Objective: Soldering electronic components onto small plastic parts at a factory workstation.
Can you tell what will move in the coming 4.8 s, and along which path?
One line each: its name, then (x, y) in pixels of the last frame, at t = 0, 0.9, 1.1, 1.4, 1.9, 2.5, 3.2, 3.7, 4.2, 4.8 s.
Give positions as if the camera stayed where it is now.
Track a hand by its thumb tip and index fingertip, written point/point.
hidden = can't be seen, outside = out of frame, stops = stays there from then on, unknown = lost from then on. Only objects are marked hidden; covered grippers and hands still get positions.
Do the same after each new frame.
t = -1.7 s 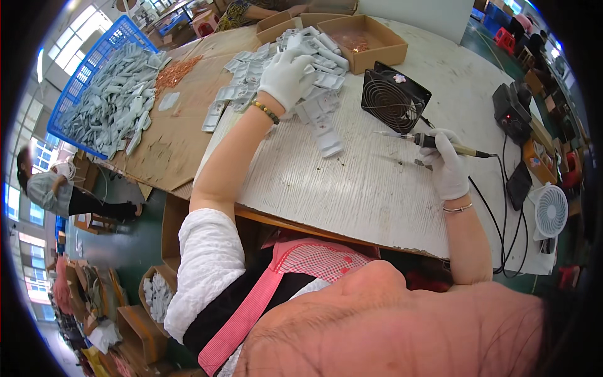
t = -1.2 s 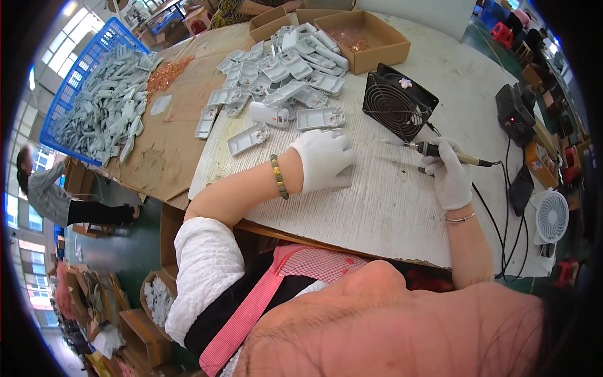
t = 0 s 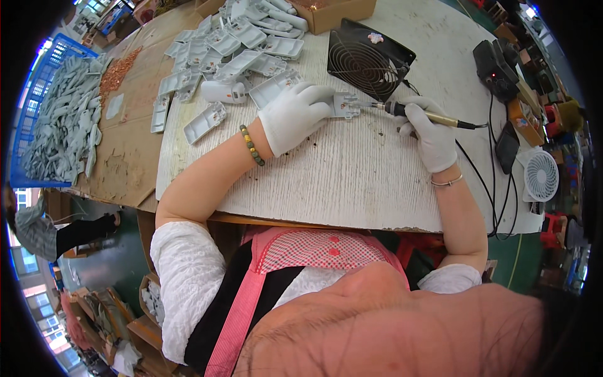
grey plastic housing: (339, 105) (339, 105) (339, 105) (340, 106) (335, 116) (335, 116) (335, 116) (335, 116) (335, 116) (345, 131)
grey plastic housing: (273, 89) (273, 89) (273, 89) (273, 89) (283, 86) (332, 105) (335, 107) (336, 107) (336, 107) (345, 126)
left hand: (321, 121)/(325, 114) (322, 120)/(323, 114) (322, 120)/(322, 114) (323, 120)/(323, 113) (282, 99)/(273, 85) (315, 115)/(313, 107) (318, 121)/(315, 114) (318, 121)/(314, 114) (318, 120)/(314, 114) (326, 128)/(323, 121)
right hand: (411, 108)/(403, 104) (409, 109)/(401, 106) (409, 109)/(401, 107) (410, 109)/(402, 106) (418, 103)/(410, 101) (423, 103)/(412, 98) (412, 108)/(404, 104) (409, 110)/(401, 107) (411, 109)/(402, 106) (421, 103)/(412, 100)

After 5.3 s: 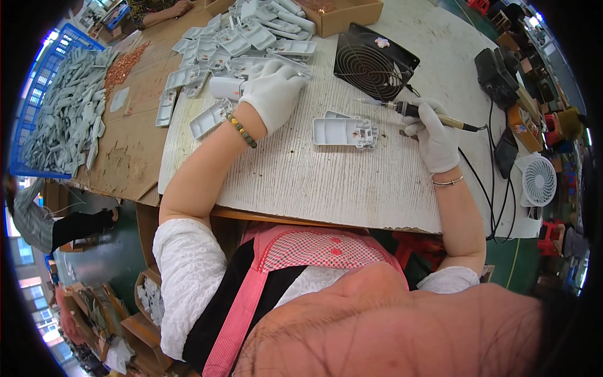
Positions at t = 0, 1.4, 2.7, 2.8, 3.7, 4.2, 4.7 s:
grey plastic housing: (292, 66) (343, 104) (343, 105) (342, 105) (341, 128) stops
grey plastic housing: (280, 66) (280, 66) (280, 66) (280, 66) (298, 75) (295, 77) (295, 83)
left hand: (288, 90)/(297, 82) (320, 117)/(326, 112) (319, 116)/(325, 113) (319, 116)/(325, 113) (312, 103)/(297, 93) (307, 103)/(305, 93) (305, 92)/(304, 77)

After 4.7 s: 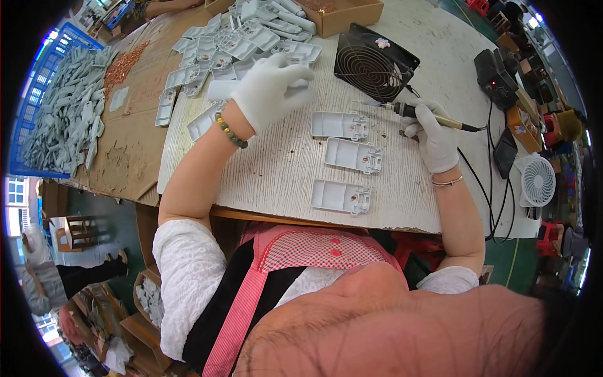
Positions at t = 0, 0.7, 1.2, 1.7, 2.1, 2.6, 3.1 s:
grey plastic housing: (296, 83) (324, 90) (343, 102) (342, 103) (343, 103) (343, 103) (340, 116)
left hand: (305, 91)/(304, 77) (305, 105)/(311, 97) (316, 113)/(329, 110) (316, 113)/(329, 111) (316, 112)/(329, 111) (315, 113)/(328, 111) (318, 96)/(328, 82)
right hand: (421, 108)/(412, 105) (420, 108)/(413, 106) (413, 111)/(407, 106) (411, 112)/(404, 108) (411, 112)/(404, 108) (409, 114)/(400, 110) (416, 110)/(407, 106)

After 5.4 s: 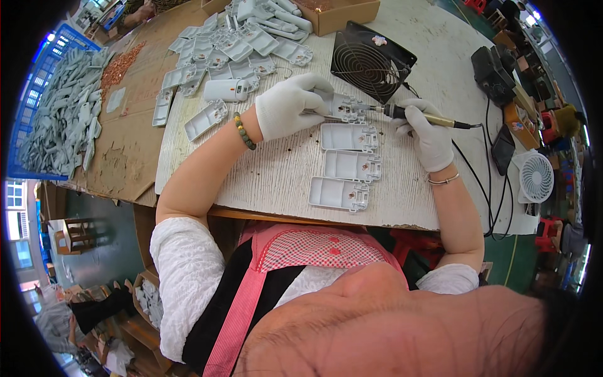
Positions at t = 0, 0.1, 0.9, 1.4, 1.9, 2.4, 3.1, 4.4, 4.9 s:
grey plastic housing: (262, 64) (262, 64) (262, 64) hidden hidden hidden (297, 71) (343, 109) (343, 108)

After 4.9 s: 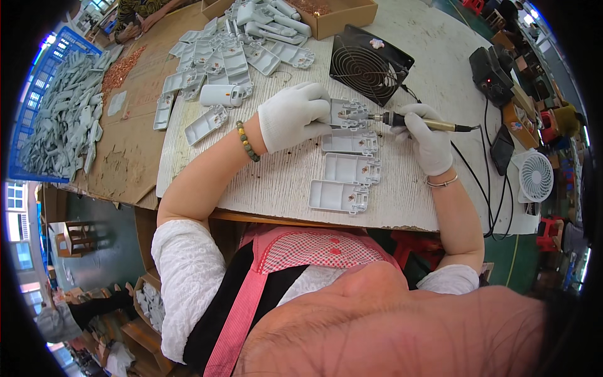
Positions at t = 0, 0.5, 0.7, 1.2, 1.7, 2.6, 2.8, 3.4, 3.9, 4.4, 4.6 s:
soldering iron: (415, 122) (420, 119) (429, 114) (430, 113) (438, 108) (435, 97) (436, 97) (426, 105) (417, 111) stops
grey plastic housing: (342, 121) (342, 121) (340, 118) (337, 110) (331, 107) hidden hidden hidden hidden hidden hidden
grey plastic housing: (342, 111) (341, 112) (336, 111) (332, 104) (327, 103) (339, 149) (299, 157) hidden hidden hidden hidden
grey plastic housing: (206, 125) (206, 125) (206, 125) (206, 125) (206, 125) (206, 125) (206, 125) (206, 125) (207, 124) (313, 105) (337, 106)
left hand: (324, 130)/(319, 119) (325, 130)/(319, 119) (326, 126)/(327, 103) (321, 120)/(328, 90) (314, 117)/(328, 83) (336, 163)/(350, 143) (304, 166)/(311, 143) (148, 220)/(134, 202) (209, 137)/(200, 128) (299, 114)/(296, 107) (325, 119)/(319, 110)
right hand: (409, 116)/(400, 113) (414, 113)/(405, 111) (426, 107)/(417, 103) (429, 107)/(420, 100) (442, 103)/(430, 95) (447, 96)/(435, 88) (446, 97)/(434, 88) (435, 100)/(424, 94) (423, 105)/(413, 101) (416, 105)/(406, 101) (417, 105)/(407, 101)

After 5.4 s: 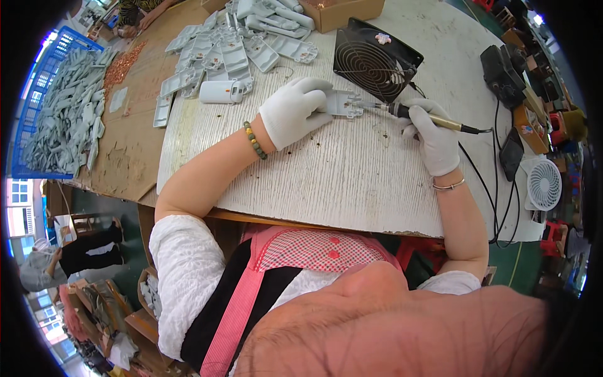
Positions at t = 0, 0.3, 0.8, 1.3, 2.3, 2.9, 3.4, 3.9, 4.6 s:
grey plastic housing: (222, 91) (222, 91) (222, 91) (222, 91) hidden hidden (290, 86) (301, 83) (343, 107)
left hand: (327, 119)/(317, 110) (327, 118)/(318, 109) (327, 119)/(320, 109) (328, 119)/(321, 110) (253, 87)/(252, 72) (240, 91)/(239, 77) (289, 96)/(288, 81) (293, 97)/(289, 88) (323, 124)/(315, 115)
right hand: (414, 110)/(407, 106) (414, 109)/(407, 105) (416, 109)/(407, 105) (413, 111)/(404, 109) (429, 106)/(420, 103) (430, 103)/(420, 100) (428, 103)/(420, 99) (427, 106)/(418, 102) (418, 111)/(409, 107)

